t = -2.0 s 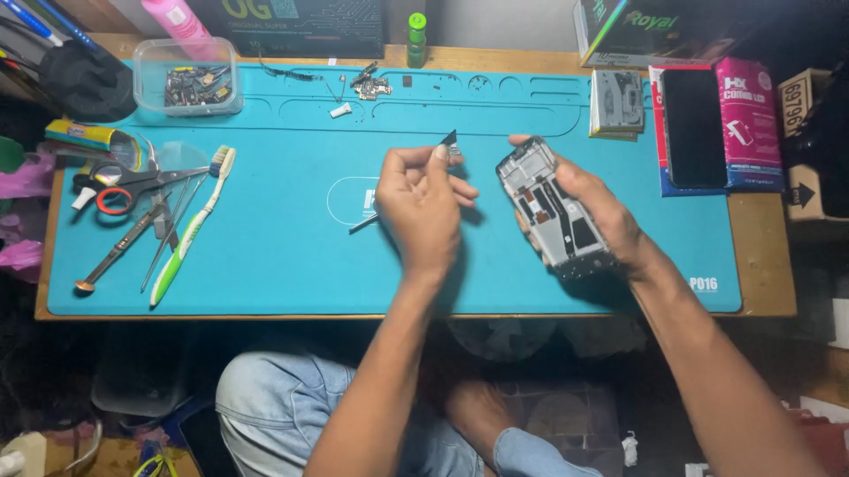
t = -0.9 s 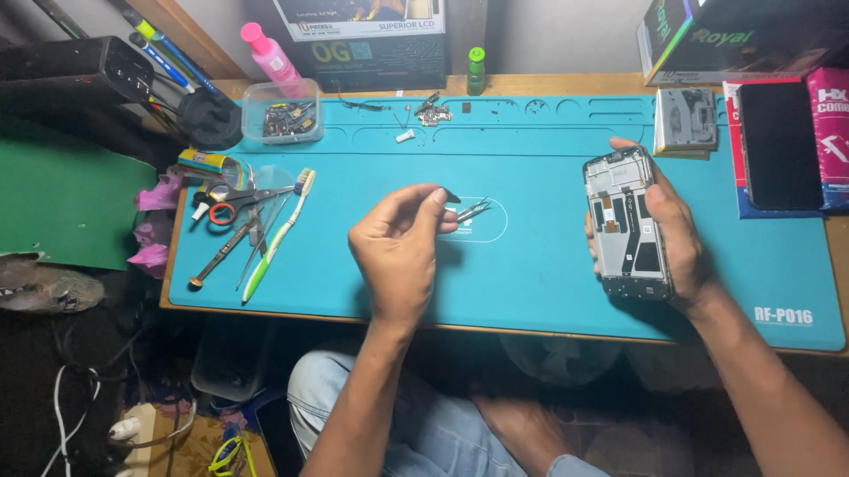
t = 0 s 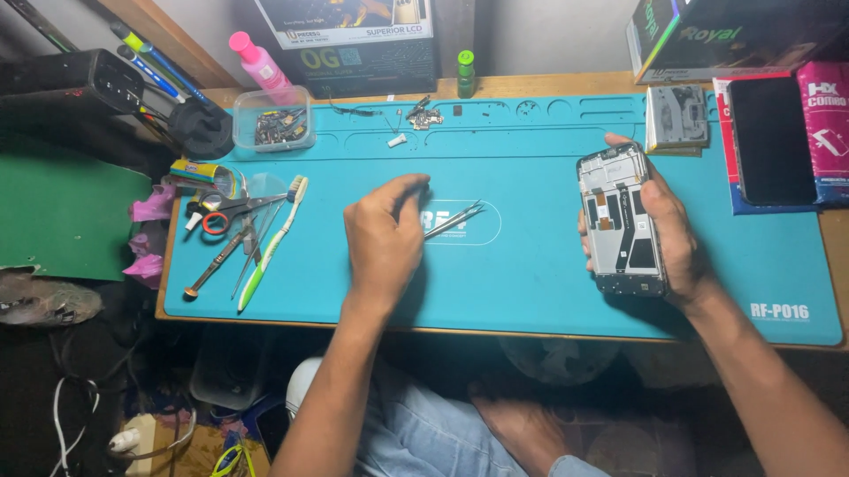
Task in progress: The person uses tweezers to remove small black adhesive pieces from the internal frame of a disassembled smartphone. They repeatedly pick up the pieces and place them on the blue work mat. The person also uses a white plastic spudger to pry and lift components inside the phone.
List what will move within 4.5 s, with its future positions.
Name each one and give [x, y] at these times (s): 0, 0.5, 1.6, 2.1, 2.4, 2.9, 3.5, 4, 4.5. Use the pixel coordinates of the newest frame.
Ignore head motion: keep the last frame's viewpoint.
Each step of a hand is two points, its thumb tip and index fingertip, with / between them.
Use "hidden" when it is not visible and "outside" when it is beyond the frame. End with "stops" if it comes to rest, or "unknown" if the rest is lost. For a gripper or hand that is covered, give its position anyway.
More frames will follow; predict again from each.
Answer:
disassembled smartphone frame: [622, 220] [621, 217] [624, 203] [621, 202] [618, 195] stops
curved metal tweezers: [444, 225] [443, 228] [518, 211] [564, 219] [559, 218] [557, 214] stops
black adhesive strip: [593, 213] [591, 211] [593, 196] [589, 195] [588, 189] stops
left hand: [410, 197]/[429, 179] [411, 188]/[415, 188] [514, 218]/[520, 192] [568, 222]/[569, 211] [570, 216]/[564, 217] [572, 214]/[555, 216] stops
right hand: [648, 185]/[606, 142] [648, 183]/[611, 137] [663, 165]/[584, 180] [650, 171]/[597, 169] [603, 211]/[599, 157] [581, 228]/[596, 167] [579, 224]/[594, 178] [581, 220]/[597, 178] [579, 213]/[598, 174]

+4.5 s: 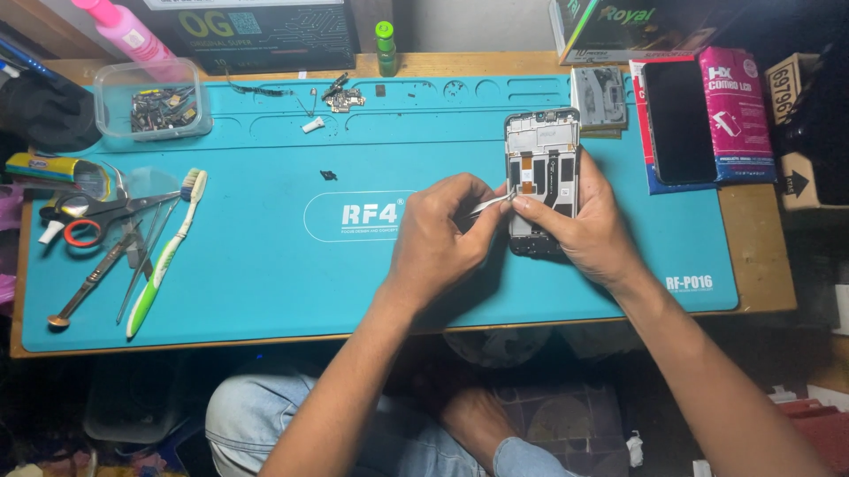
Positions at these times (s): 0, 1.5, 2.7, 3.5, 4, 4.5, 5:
disassembled smartphone frame: [543, 183] [539, 196] [540, 198] [542, 200] [540, 199] [544, 206] [561, 205]
curved metal tweezers: [484, 205] [399, 214] stops
black adhesive strip: [515, 174] hidden hidden hidden hidden hidden [531, 196]
left hand: [503, 203]/[490, 210] [511, 214]/[511, 206] [492, 209]/[498, 203] [514, 207]/[512, 190] [513, 204]/[510, 204] [491, 189]/[490, 193] [484, 202]/[483, 209]
right hand: [512, 201]/[529, 159] [558, 181]/[516, 165] [548, 180]/[508, 156] [551, 181]/[503, 158] [556, 189]/[518, 154] [557, 183]/[509, 132] [584, 180]/[542, 123]

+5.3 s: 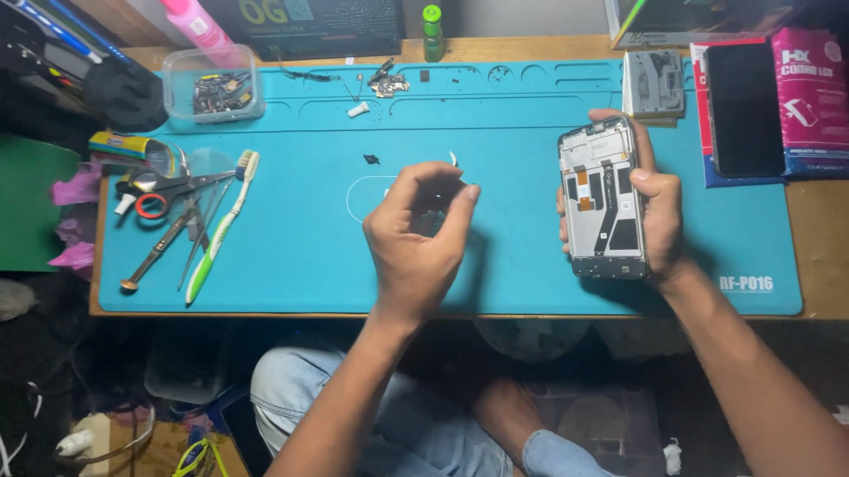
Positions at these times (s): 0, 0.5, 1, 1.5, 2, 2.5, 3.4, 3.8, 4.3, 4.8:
disassembled smartphone frame: [602, 197] [602, 198] [603, 198] [595, 192] stops
curved metal tweezers: [452, 160] [452, 160] [452, 160] [437, 187] [530, 178] [537, 199] stops
black adhesive strip: [572, 188] [571, 187] [571, 186] [566, 181] [564, 172] stops
left hand: [470, 187]/[461, 177] [347, 160]/[355, 175] [348, 153]/[357, 153] [446, 192]/[430, 190] [528, 187]/[539, 166] [543, 201]/[537, 206] stops
right hand: [630, 177]/[591, 113] [629, 176]/[591, 120] [632, 176]/[591, 119] [629, 165]/[591, 106] [616, 171]/[602, 97] [567, 199]/[609, 100] [562, 193]/[599, 110] stops

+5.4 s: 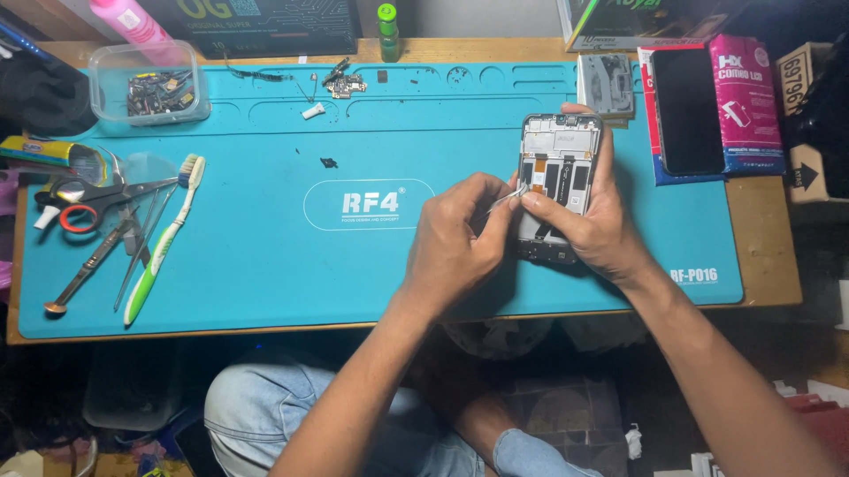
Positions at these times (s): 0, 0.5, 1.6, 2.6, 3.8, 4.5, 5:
curved metal tweezers: [501, 200] [499, 203] [497, 203] [497, 200] hidden [297, 211] [297, 211]
left hand: [512, 200]/[502, 210] [512, 200]/[500, 213] [511, 201]/[499, 213] [506, 200]/[500, 207] outside/[591, 458] [505, 214]/[500, 201] [524, 194]/[522, 187]
right hand: [525, 198]/[561, 112] [525, 199]/[559, 111] [523, 198]/[558, 111] [521, 194]/[550, 118] [589, 153]/[563, 108] [586, 162]/[556, 104] [580, 173]/[551, 109]

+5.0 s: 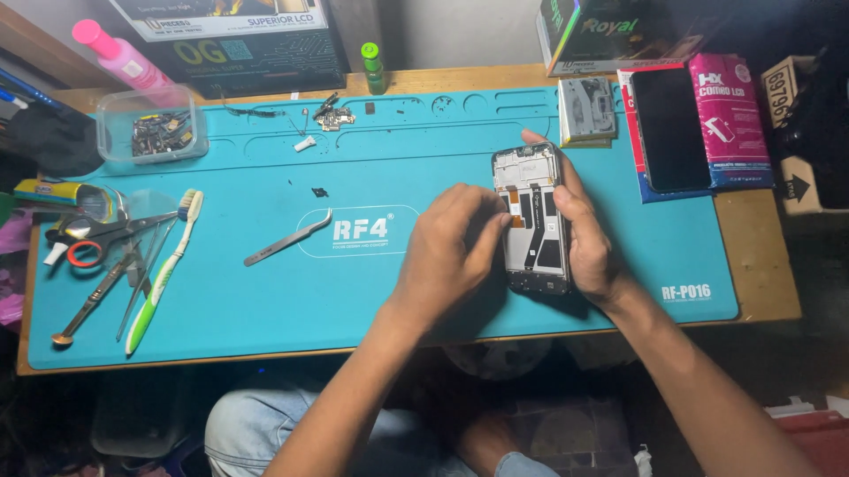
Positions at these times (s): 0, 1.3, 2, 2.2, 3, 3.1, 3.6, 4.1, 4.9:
disassembled smartphone frame: [532, 219] [532, 225] [530, 230] [530, 232] [551, 238] stops
black adhesive strip: hidden hidden hidden hidden [444, 204] [381, 191] [311, 179] hidden hidden
left hand: [505, 218]/[502, 212] [504, 220]/[502, 212] [489, 216]/[495, 214] [485, 214]/[493, 213] [430, 208]/[429, 206] [366, 191]/[366, 190] [296, 175]/[300, 182] [302, 198]/[302, 206] [275, 202]/[276, 216]
right hand: [556, 198]/[528, 136] [548, 202]/[524, 136] [546, 201]/[518, 143] [547, 202]/[517, 143] [568, 206]/[534, 167] stops

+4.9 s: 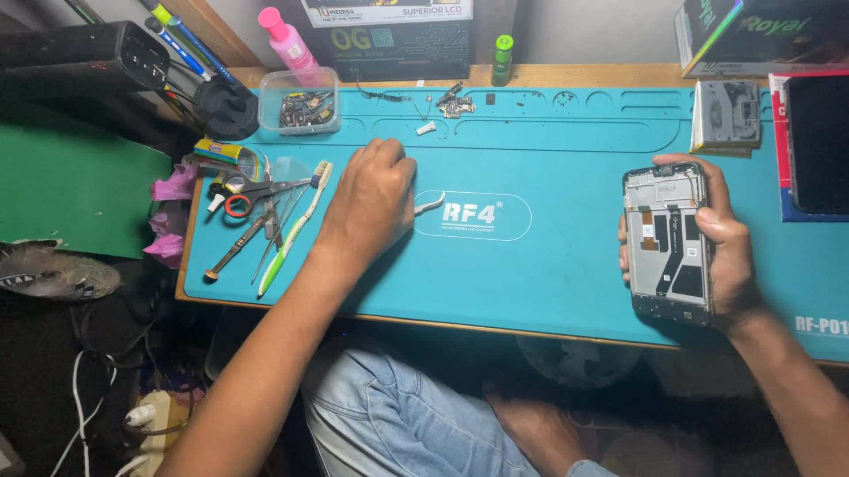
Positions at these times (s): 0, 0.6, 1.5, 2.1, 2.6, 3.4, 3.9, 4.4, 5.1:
disassembled smartphone frame: [667, 244] [667, 243] [670, 238] [663, 222] [658, 214] [664, 209] [663, 219] [664, 208] [655, 199]
curved metal tweezers: [427, 205] [427, 205] [427, 205] [428, 198] [612, 228] [640, 213] [650, 212] [642, 227] [620, 225]
left hand: [393, 179]/[393, 192] [393, 184]/[409, 191] [475, 165]/[478, 161] [432, 202]/[418, 196] [614, 239]/[624, 223] [641, 232]/[648, 212] [646, 234]/[654, 217] [639, 236]/[648, 216] [643, 222]/[631, 225]
right hand: [695, 214]/[658, 166] [695, 215]/[659, 167] [702, 208]/[662, 164] [704, 189]/[661, 137] [676, 215]/[670, 140] [689, 206]/[677, 128] [695, 212]/[679, 134] [703, 192]/[683, 125] [687, 178]/[632, 162]

